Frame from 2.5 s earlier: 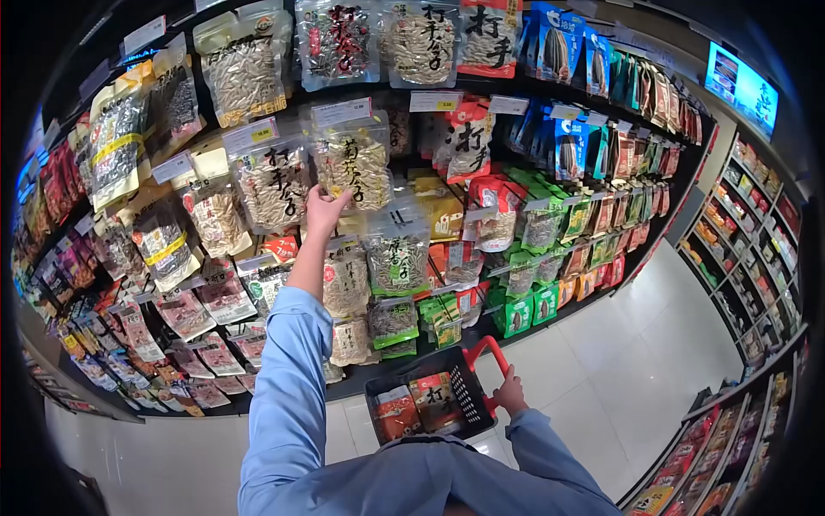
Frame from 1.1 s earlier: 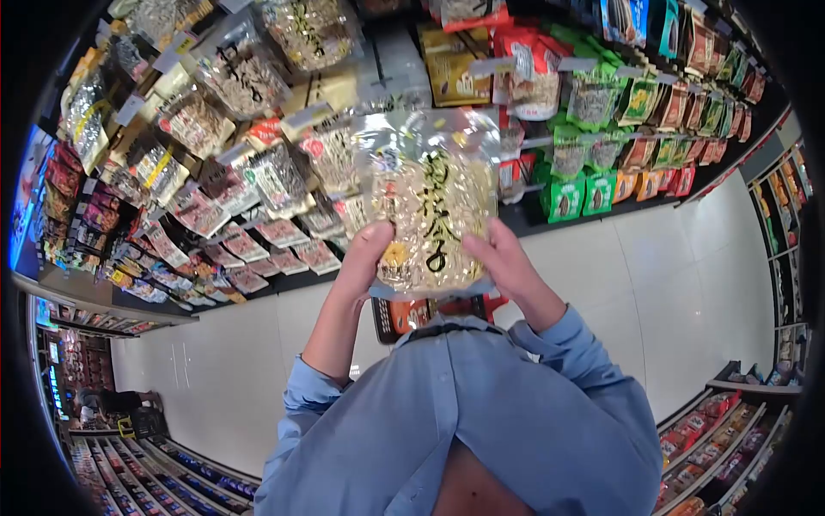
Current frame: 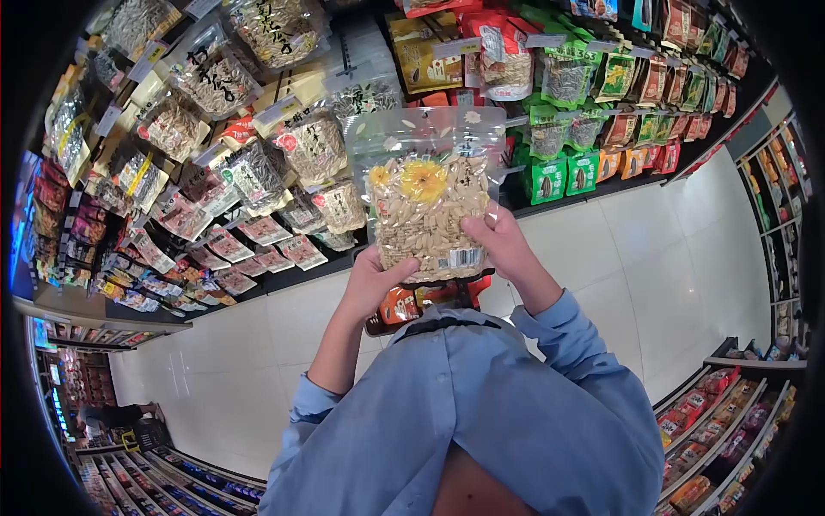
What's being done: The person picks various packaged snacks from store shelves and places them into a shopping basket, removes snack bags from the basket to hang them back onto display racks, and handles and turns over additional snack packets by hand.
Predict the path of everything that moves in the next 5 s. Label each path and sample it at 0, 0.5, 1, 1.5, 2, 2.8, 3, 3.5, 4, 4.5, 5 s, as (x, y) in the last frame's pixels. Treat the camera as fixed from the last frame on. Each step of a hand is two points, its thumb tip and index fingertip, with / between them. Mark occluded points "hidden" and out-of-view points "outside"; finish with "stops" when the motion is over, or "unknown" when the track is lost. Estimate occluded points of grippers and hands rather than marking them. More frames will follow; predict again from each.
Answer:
black shopping basket with red handle: (428, 302) (428, 302) (428, 302) (384, 272) (388, 288) (343, 291) stops
clear bag of chrysanthemum sunflower seeds: (428, 197) (425, 245) (439, 293) (380, 295) stops
cream bag of tangerine-peel sunflower seeds: (171, 126) (171, 126) (171, 126) (171, 126) (171, 126) (171, 126) (171, 126) (166, 125) (143, 156) (131, 235) (201, 233)
left hand: (415, 262)/(415, 244) (422, 293)/(413, 275) (363, 384)/(357, 377) (385, 342)/(381, 337) (350, 357)/(349, 349) (306, 392)/(309, 387) (298, 399)/(300, 395) (288, 393)/(288, 390) (260, 352)/(264, 350) (140, 298)/(150, 267) (207, 302)/(185, 268)
right hand: (464, 220)/(455, 198) (407, 267)/(413, 254) (445, 294)/(455, 288) (469, 243)/(475, 230) (468, 284)/(477, 275) (318, 251)/(326, 224) (200, 199)/(204, 170) (166, 143)/(182, 121) (145, 165)/(151, 157) (136, 269)/(139, 239) (209, 275)/(216, 247)

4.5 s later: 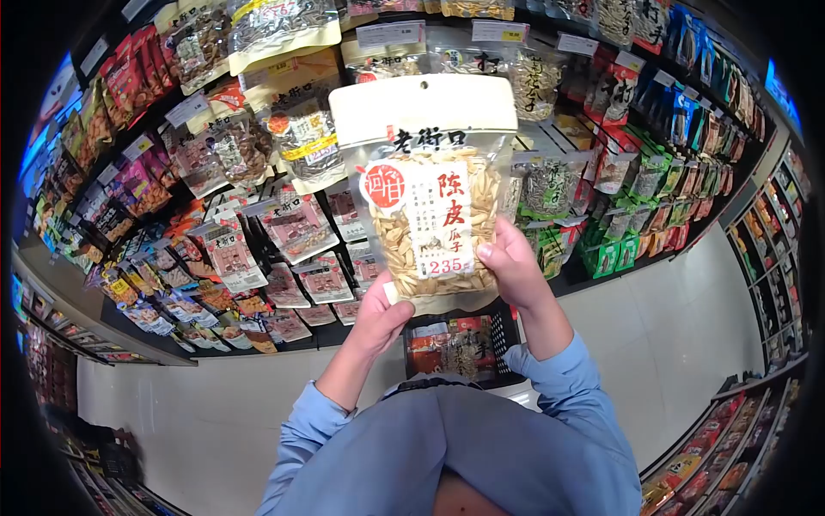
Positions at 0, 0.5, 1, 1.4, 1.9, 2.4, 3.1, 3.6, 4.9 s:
black shopping basket with red handle: (458, 348) (458, 348) (458, 348) (458, 348) (466, 343) (430, 356) (342, 373) (293, 375) (264, 376)
cream bag of tangerine-peel sunflower seeds: (429, 196) (501, 239) (476, 313) (480, 342) (285, 383) stops
pink peanut bag: (152, 174) (152, 174) (152, 174) (152, 174) (152, 174) (152, 174) (152, 174) (152, 174) (140, 191)
left hand: (407, 300)/(415, 258) (487, 321)/(479, 273) (481, 348)/(461, 335) (434, 396)/(426, 390) (394, 458)/(386, 458) (347, 458)/(343, 454) (311, 495)/(311, 493) (237, 427)/(237, 423) (131, 202)/(140, 192)
right hand: (477, 246)/(463, 209) (503, 288)/(497, 261) (470, 331)/(467, 325) (480, 346)/(478, 341) (542, 293)/(550, 277) (512, 334)/(515, 314) (406, 347)/(406, 328) (339, 358)/(340, 340) (302, 384)/(318, 372)

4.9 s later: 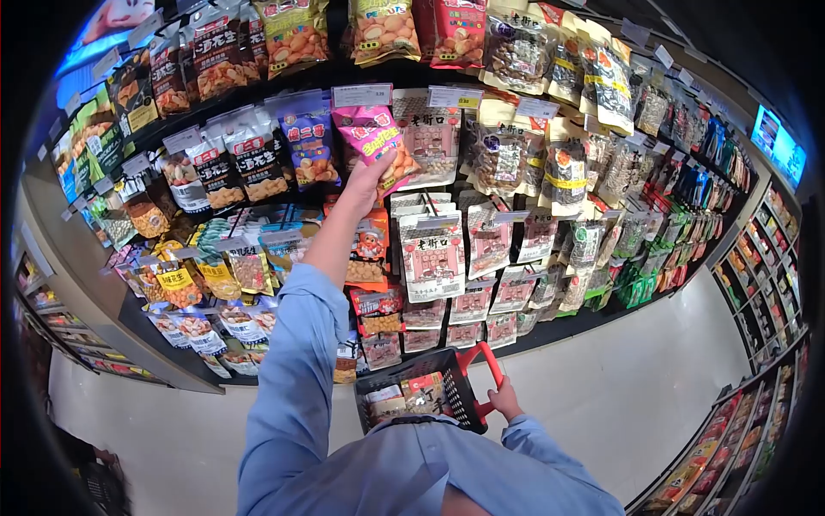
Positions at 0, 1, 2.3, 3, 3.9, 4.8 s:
black shopping basket with red handle: (419, 397) (421, 392) (421, 392) (407, 406) (353, 420) (264, 410)
pink peanut bag: (376, 146) (435, 280) (414, 384) (287, 428) stops
left hand: (393, 152)/(390, 147) (434, 304)/(431, 286) (427, 412)/(422, 398) outside outside (156, 303)/(154, 293)
right hand: (489, 392)/(502, 378) (469, 329)/(471, 294) (415, 395)/(410, 395) (476, 364)/(484, 343) (433, 380)/(438, 375) (321, 389)/(327, 384)

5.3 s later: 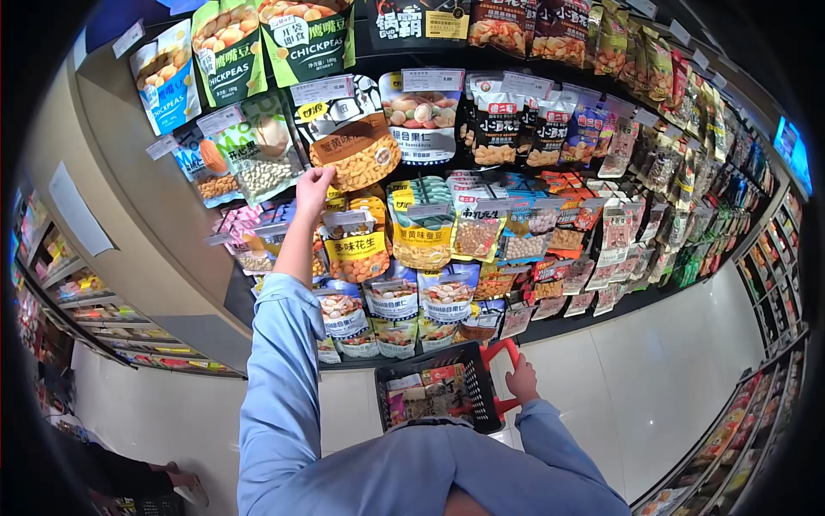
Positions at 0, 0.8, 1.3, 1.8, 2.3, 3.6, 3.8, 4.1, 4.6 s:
black shopping basket with red handle: (436, 391) (419, 391) (419, 391) (419, 391) (418, 387) (413, 390) (395, 389) (370, 388) (352, 386)
brown and white bag of sunflower kernels: (348, 137) (363, 204) (391, 329) (403, 390) (411, 404) (378, 399) stops
blue peanut bag with clear window: (307, 248) (307, 248) (307, 248) (307, 248) (307, 248) (307, 248) (307, 248) (296, 252) (283, 276)
left hand: (334, 171)/(329, 172) (306, 238)/(312, 238) (350, 317)/(374, 301) (391, 380)/(391, 380) (415, 410)/(411, 413) (348, 359)/(339, 348) (313, 310)/(295, 299) (275, 253)/(267, 250) (258, 267)/(262, 260)
right hand: (509, 374)/(522, 356) (428, 267)/(423, 251) (390, 356)/(372, 362) (463, 384)/(451, 395) (496, 391)/(494, 391) (473, 391)/(476, 389) (456, 393)/(459, 391) (441, 396)/(453, 391) (445, 399)/(462, 396)

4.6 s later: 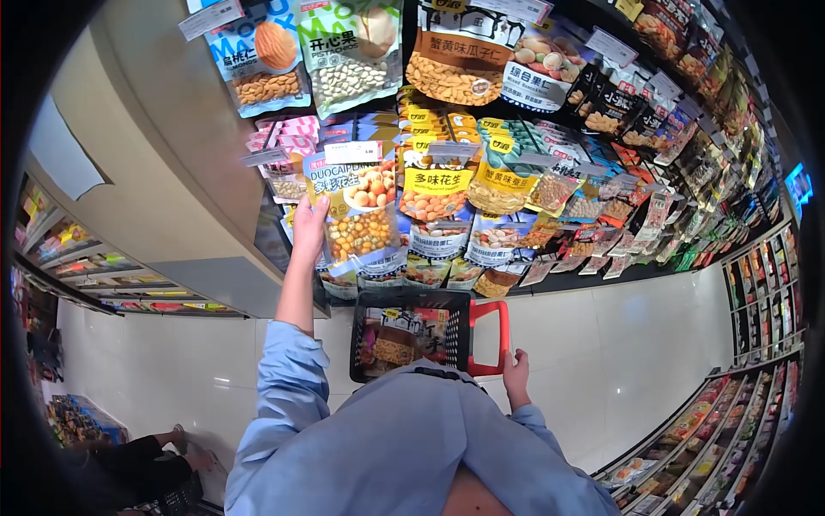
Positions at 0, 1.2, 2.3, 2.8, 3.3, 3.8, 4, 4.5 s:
black shopping basket with red handle: (410, 337) (424, 340) (454, 341) (524, 337) (570, 328) (598, 321) (598, 321) (608, 321)
blue peanut bag with clear window: (356, 210) (429, 299) (520, 336) stops
left hand: (326, 198)/(329, 188) (413, 290)/(416, 293) (373, 384)/(368, 382) (486, 375)/(478, 369) (499, 370)/(489, 364) (492, 364)/(482, 359) (490, 354)/(481, 350) (554, 324)/(548, 322)
right hand: (507, 351)/(519, 347) (493, 317)/(466, 323) (508, 344)/(509, 340) (561, 330)/(562, 327) (611, 325)/(611, 321) (607, 361)/(614, 368) (594, 390)/(598, 395) (646, 326)/(651, 324)

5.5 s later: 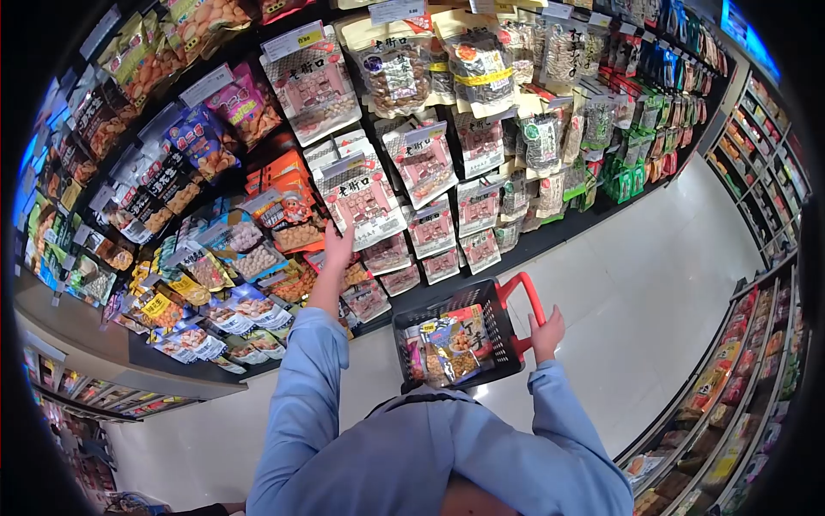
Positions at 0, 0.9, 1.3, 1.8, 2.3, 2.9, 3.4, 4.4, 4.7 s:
black shopping basket with red handle: (456, 339) (500, 330) (500, 330) (500, 330) (500, 330) (500, 330) (504, 314) (522, 314) (515, 311)
white and pink illustrated sunflower seed bag: (360, 200) (397, 264) (461, 250) (520, 252) (537, 271) (521, 320) (544, 300) stops
left hand: (351, 224)/(341, 218) (368, 264)/(369, 274) (398, 253)/(410, 253) (485, 280)/(496, 279) (507, 302)/(502, 283) (425, 419)/(409, 412) (457, 371)/(451, 369) (440, 240)/(436, 229) (396, 100)/(360, 92)
right hand: (535, 315)/(555, 306) (469, 318)/(477, 301) (493, 247)/(486, 238) (525, 226)/(508, 227) (571, 243)/(547, 259) (524, 316)/(526, 319) (569, 262)/(573, 250) (588, 270)/(604, 258) (568, 305)/(580, 294)

